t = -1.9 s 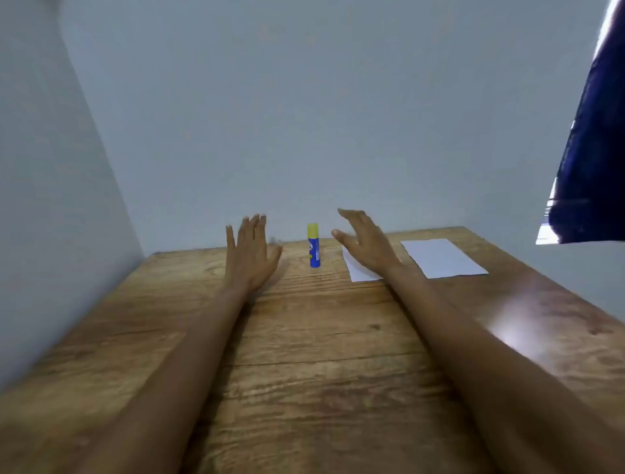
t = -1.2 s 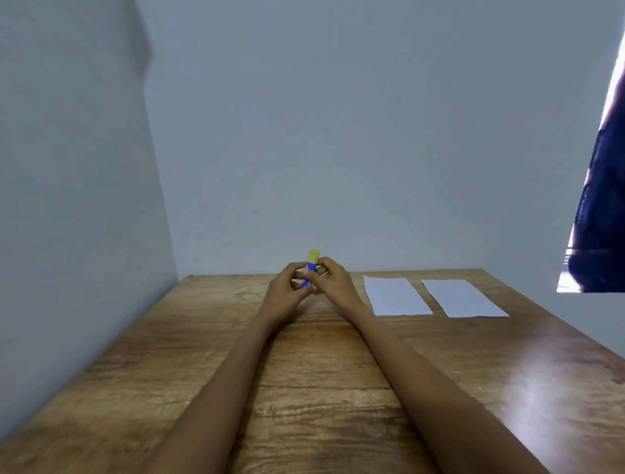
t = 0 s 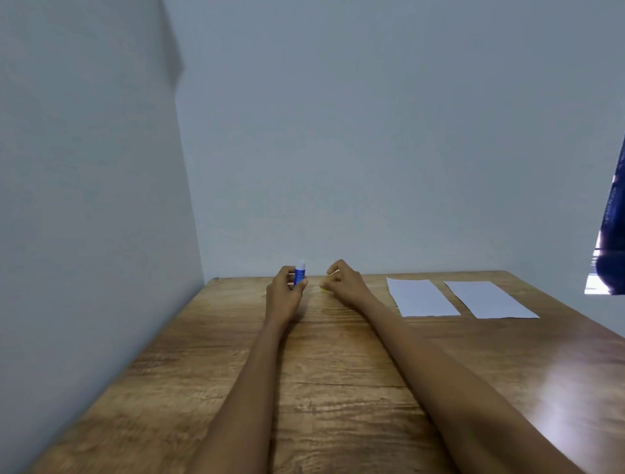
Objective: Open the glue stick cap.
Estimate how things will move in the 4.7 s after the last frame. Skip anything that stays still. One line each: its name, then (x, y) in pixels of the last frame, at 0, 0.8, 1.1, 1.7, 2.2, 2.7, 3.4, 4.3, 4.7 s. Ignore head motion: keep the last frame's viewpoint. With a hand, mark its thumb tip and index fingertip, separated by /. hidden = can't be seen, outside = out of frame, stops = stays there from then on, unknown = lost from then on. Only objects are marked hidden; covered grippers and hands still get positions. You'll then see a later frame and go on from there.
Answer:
blue glue stick: (299, 277) (323, 250) (331, 249) (330, 249) (324, 250) (338, 255) (334, 256) stops
left hand: (305, 280)/(300, 275) (332, 248)/(327, 255) (343, 245)/(335, 246) (339, 245)/(332, 242) (334, 247)/(325, 245) (346, 251)/(341, 248) (343, 253)/(336, 247) stops
right hand: (320, 284)/(328, 276) (330, 261)/(317, 264) (338, 256)/(321, 266) (339, 256)/(316, 260) (337, 254)/(316, 265) (347, 255)/(332, 277) (342, 259)/(330, 281) (340, 261)/(319, 280) (340, 265)/(338, 287)

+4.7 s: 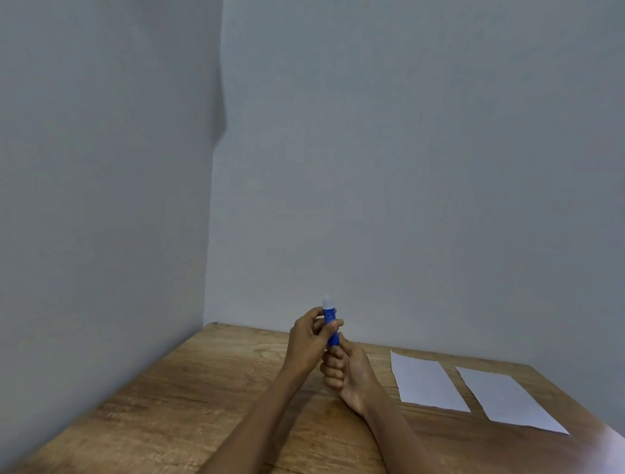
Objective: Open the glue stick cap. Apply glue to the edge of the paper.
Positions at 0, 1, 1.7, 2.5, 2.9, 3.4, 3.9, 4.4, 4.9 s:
blue glue stick: (330, 322) (329, 319) (324, 326) (309, 350) (309, 353) stops
white paper sheet: (427, 382) (427, 382) (427, 382) (427, 382) (427, 382) (409, 381) (409, 377) (335, 437) (304, 458)
left hand: (339, 320)/(337, 312) (337, 316)/(336, 307) (327, 324)/(330, 315) (312, 361)/(315, 346) (326, 339)/(326, 348) (383, 361)/(370, 355) (379, 351)/(379, 352) (278, 405)/(281, 412) (246, 412)/(250, 408)
right hand: (339, 330)/(332, 354) (337, 327)/(326, 346) (335, 337)/(324, 351) (302, 368)/(310, 359) (350, 361)/(348, 348) (412, 381)/(417, 376) (426, 367)/(433, 360) (347, 378)/(346, 399) (316, 367)/(328, 371)

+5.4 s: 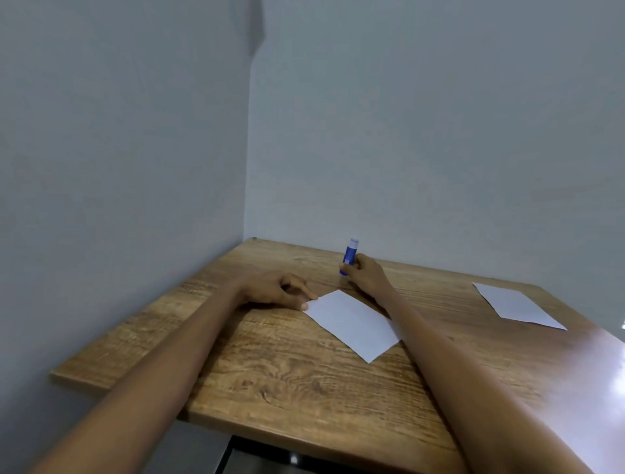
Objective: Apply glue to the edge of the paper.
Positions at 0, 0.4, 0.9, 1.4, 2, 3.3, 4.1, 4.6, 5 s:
blue glue stick: (350, 256) (329, 251) (320, 267) (321, 270) (312, 273) (332, 268) (330, 269) (337, 269) (357, 269)
left hand: (308, 307)/(320, 300) (293, 294)/(296, 292) (294, 302)/(305, 299) (297, 301)/(304, 297) (299, 301)/(306, 297) (302, 297)/(305, 297) (326, 304)/(324, 293) stops
right hand: (342, 264)/(344, 267) (335, 246)/(332, 247) (316, 250)/(322, 262) (315, 255)/(322, 265) (306, 263)/(308, 268) (333, 251)/(334, 260) (322, 254)/(324, 258) (328, 257)/(328, 260) (348, 255)/(351, 263)

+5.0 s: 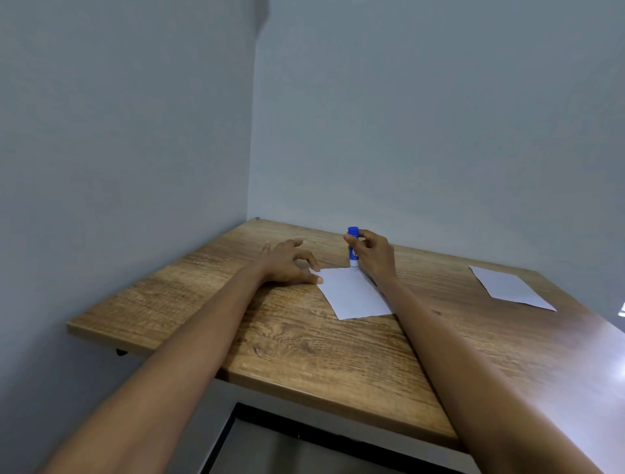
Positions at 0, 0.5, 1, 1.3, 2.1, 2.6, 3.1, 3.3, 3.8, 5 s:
blue glue stick: (353, 247) (383, 240) (368, 236) (357, 238) (356, 243) (356, 246) (358, 250) (358, 250) (363, 254) (381, 242)
white paper sheet: (353, 292) (342, 281) (340, 286) (343, 287) (344, 287) (344, 287) (340, 283) (337, 281) (330, 278) (339, 273)
left hand: (323, 279)/(320, 270) (320, 252)/(323, 243) (353, 279)/(344, 263) (351, 278)/(343, 263) (349, 279)/(344, 263) (350, 279)/(343, 263) (346, 275)/(332, 260) (342, 273)/(325, 259) (336, 269)/(312, 257) (366, 276)/(357, 264)
right hand: (345, 234)/(348, 242) (384, 227)/(382, 242) (367, 231)/(368, 226) (359, 228)/(359, 224) (358, 228)/(364, 228) (358, 232)/(363, 230) (359, 237)/(364, 234) (359, 237)/(362, 236) (364, 240)/(367, 237) (381, 229)/(387, 227)

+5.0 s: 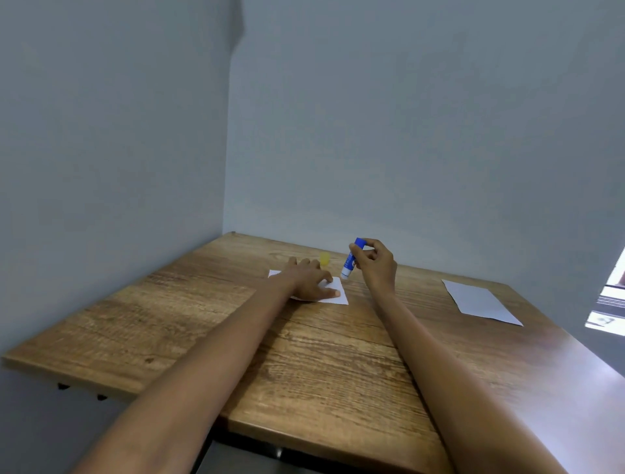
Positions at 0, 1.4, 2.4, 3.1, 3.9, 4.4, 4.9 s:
blue glue stick: (353, 258) (339, 258) (342, 264) (356, 266) (374, 263) (365, 261) (364, 262)
white paper sheet: (312, 289) (314, 289) (312, 289) (308, 288) (331, 298) (343, 301) (344, 301)
left hand: (337, 292)/(330, 280) (335, 293)/(327, 276) (332, 288)/(318, 275) (324, 285)/(304, 276) (358, 295)/(347, 281) stops
right hand: (353, 244)/(359, 242) (334, 245)/(343, 243) (336, 251)/(344, 248) (352, 250)/(359, 249) (374, 247)/(380, 247) (361, 246)/(369, 246) (359, 247)/(368, 247)

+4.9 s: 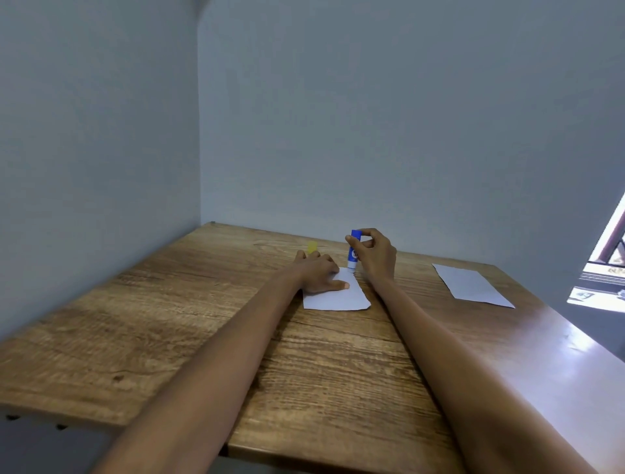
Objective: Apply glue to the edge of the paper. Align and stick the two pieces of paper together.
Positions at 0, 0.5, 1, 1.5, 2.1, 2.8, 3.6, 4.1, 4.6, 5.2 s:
blue glue stick: (353, 250) (355, 253) (355, 257) (355, 260) (355, 265) (406, 252) (375, 235) (361, 244) (369, 241) (369, 241)
white paper sheet: (334, 292) (335, 292) (336, 293) (332, 288) (324, 284) (326, 288) (312, 283) stops
left hand: (345, 283)/(334, 271) (345, 284)/(334, 268) (344, 283)/(329, 270) (338, 278)/(318, 267) (324, 272)/(302, 265) (330, 284)/(330, 277) (361, 233)/(372, 234) (348, 233)/(358, 244) (379, 248)/(384, 245) (466, 271)/(451, 268)
right hand: (348, 235)/(358, 235) (350, 238)/(359, 237) (348, 240)/(357, 240) (347, 243)/(355, 242) (344, 247)/(352, 244) (415, 237)/(410, 246) (363, 245)/(366, 236) (351, 256)/(354, 249) (415, 260)/(408, 247) (481, 283)/(496, 276)

